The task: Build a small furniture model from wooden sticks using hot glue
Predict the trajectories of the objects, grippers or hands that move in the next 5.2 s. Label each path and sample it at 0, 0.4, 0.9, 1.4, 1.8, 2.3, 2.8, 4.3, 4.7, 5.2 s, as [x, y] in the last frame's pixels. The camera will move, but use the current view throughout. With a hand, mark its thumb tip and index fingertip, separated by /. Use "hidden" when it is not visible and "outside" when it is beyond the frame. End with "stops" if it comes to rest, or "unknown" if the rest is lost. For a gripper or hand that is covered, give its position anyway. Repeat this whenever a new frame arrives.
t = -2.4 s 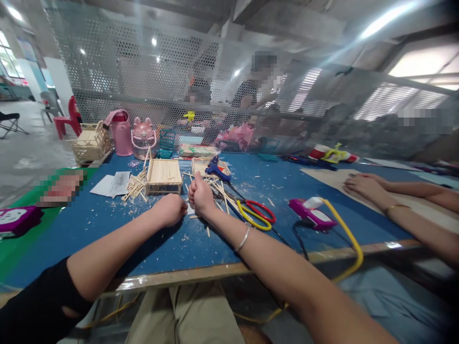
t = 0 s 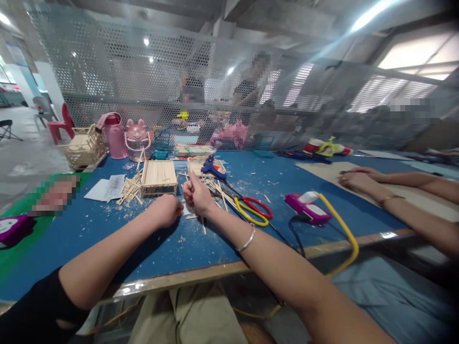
thin wooden stick: [189, 175] [176, 184] hidden hidden hidden hidden hidden [202, 193] [201, 193] [197, 193]
left hand: [181, 212]/[178, 219] [181, 212]/[179, 216] [180, 212]/[180, 217] [181, 212]/[180, 217] [181, 213]/[179, 218] [181, 212]/[177, 219] [182, 213]/[179, 219] [185, 212]/[184, 214] stops
right hand: [192, 168]/[189, 193] [176, 177]/[182, 201] [180, 177]/[184, 200] [181, 177]/[186, 197] [181, 181]/[185, 198] [185, 180]/[186, 195] [192, 178]/[195, 188] [195, 204]/[192, 202] [194, 200]/[191, 197] [193, 202]/[187, 201]

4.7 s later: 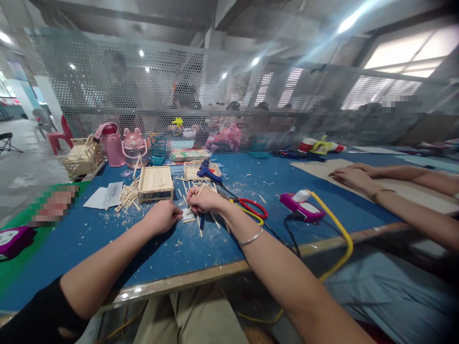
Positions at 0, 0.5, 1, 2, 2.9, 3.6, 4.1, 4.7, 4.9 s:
thin wooden stick: [196, 196] [192, 196] [188, 196] [193, 204] [186, 194] [189, 191] [185, 196] [184, 199] [189, 195]
right hand: [189, 203]/[187, 201] [189, 205]/[183, 204] [185, 206]/[183, 209] [191, 210]/[187, 214] [180, 199]/[185, 203] [181, 195]/[184, 203] [180, 204]/[184, 213] [181, 207]/[184, 214] [181, 199]/[184, 208]

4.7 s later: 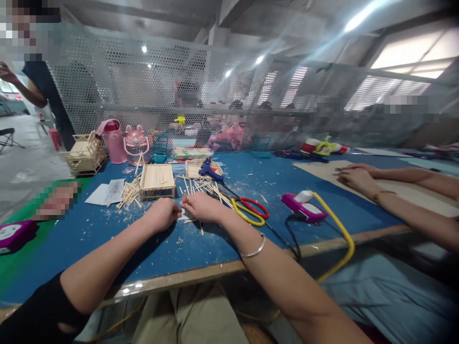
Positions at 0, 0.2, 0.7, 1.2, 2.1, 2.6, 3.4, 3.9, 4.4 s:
right hand: [183, 206]/[186, 212] [183, 198]/[186, 206] [184, 190]/[186, 195] [181, 198]/[186, 208] [182, 204]/[185, 211] [187, 199]/[191, 202] [185, 188]/[190, 192] [184, 188]/[187, 195] [183, 201]/[185, 207]

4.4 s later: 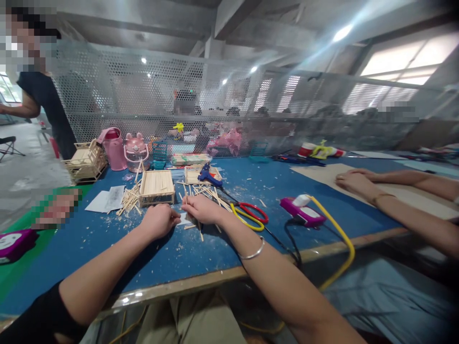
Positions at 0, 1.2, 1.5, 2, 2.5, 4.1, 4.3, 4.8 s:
thin wooden stick: [186, 201] [190, 197] [190, 196] [187, 204] [192, 172] [176, 175] [174, 181] [168, 190]
left hand: [178, 219]/[179, 217] [183, 220]/[182, 218] [185, 212]/[183, 219] [180, 221]/[180, 221] [112, 173]/[124, 181] unknown
right hand: [182, 207]/[184, 213] [184, 193]/[186, 201] [183, 193]/[184, 200] [182, 208]/[187, 215] [187, 175]/[190, 184] [189, 176]/[189, 179] [188, 180]/[186, 183] [184, 189]/[182, 192]

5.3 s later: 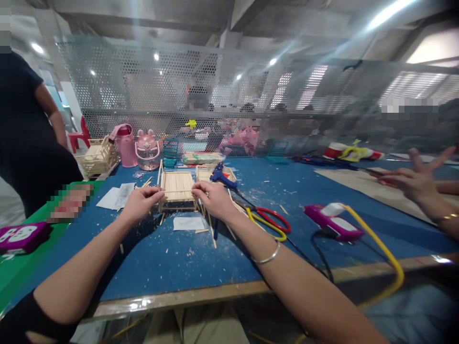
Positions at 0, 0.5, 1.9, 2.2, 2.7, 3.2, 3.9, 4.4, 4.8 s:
left hand: [165, 193]/[166, 195] [164, 193]/[165, 194] [169, 193]/[166, 197] [171, 192]/[167, 192] [160, 190]/[158, 192] [163, 193]/[161, 196] [163, 193]/[161, 196] [162, 192]/[159, 192] [187, 192]/[192, 186]

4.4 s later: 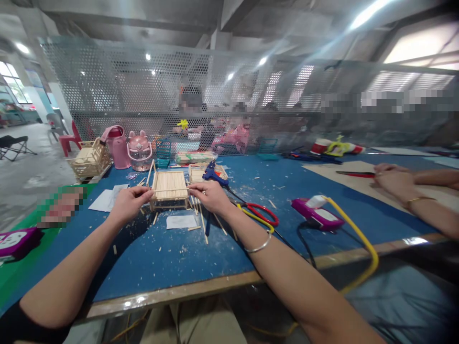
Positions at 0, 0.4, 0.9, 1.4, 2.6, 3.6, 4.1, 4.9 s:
left hand: [154, 191]/[151, 192] [179, 190]/[183, 184] [177, 190]/[184, 190] [182, 189]/[186, 188] [154, 192]/[153, 192] [153, 192]/[153, 196] [152, 192]/[153, 196] [136, 189]/[136, 185]

